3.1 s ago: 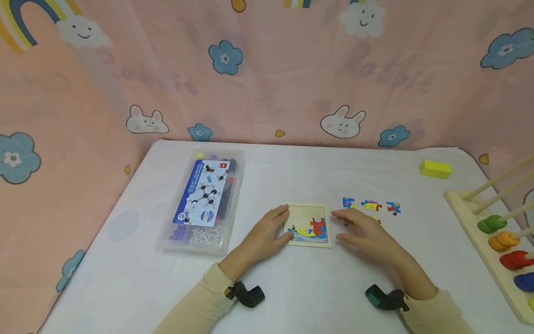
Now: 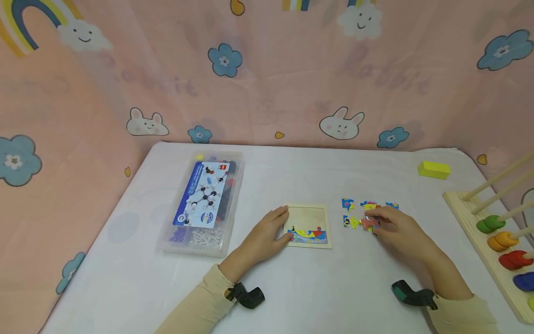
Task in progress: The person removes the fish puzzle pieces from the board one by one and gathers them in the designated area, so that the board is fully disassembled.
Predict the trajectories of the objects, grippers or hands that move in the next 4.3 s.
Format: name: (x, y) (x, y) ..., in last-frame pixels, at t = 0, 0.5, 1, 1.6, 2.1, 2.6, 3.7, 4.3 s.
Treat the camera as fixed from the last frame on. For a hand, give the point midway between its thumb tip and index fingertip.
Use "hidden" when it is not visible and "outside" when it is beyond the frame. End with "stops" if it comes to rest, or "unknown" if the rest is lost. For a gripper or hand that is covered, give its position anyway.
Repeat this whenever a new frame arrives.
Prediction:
red puzzle piece: (370, 223) (397, 227) stops
right hand: (375, 221) (403, 225) (402, 227) (402, 225) (384, 220) (338, 223) (300, 232) (300, 233)

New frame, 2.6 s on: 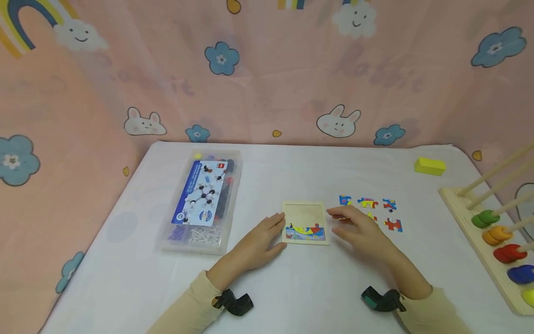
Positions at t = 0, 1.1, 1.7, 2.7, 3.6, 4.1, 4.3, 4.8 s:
blue and yellow corner puzzle piece: (291, 232) (292, 232) (292, 232) (292, 230) (323, 230) (349, 234) stops
right hand: (336, 220) (298, 229) (298, 230) (299, 229) (329, 228) (354, 232) (355, 234) (355, 236)

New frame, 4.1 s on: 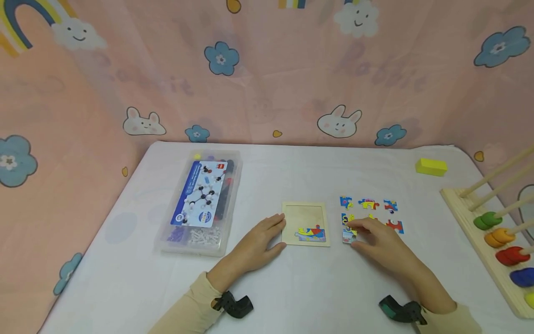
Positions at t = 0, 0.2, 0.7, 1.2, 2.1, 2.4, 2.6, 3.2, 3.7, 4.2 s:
right hand: (355, 233) (356, 236) (356, 238) (354, 236) (325, 234) (311, 232) stops

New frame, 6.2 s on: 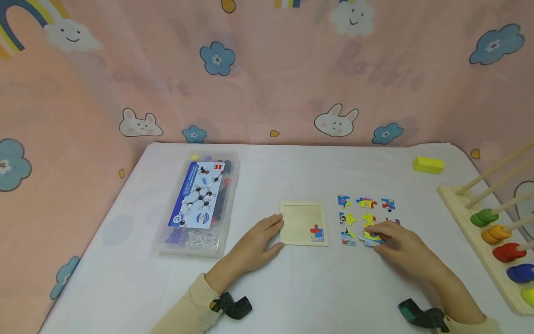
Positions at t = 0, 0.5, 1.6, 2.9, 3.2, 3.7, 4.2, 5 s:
red and blue corner puzzle piece: (317, 234) (317, 234) (317, 234) (317, 234) (316, 233) (316, 233) (334, 231) (396, 240)
right hand: (375, 237) (378, 242) (360, 237) (322, 233) (322, 233) (323, 232) (341, 229) (398, 237)

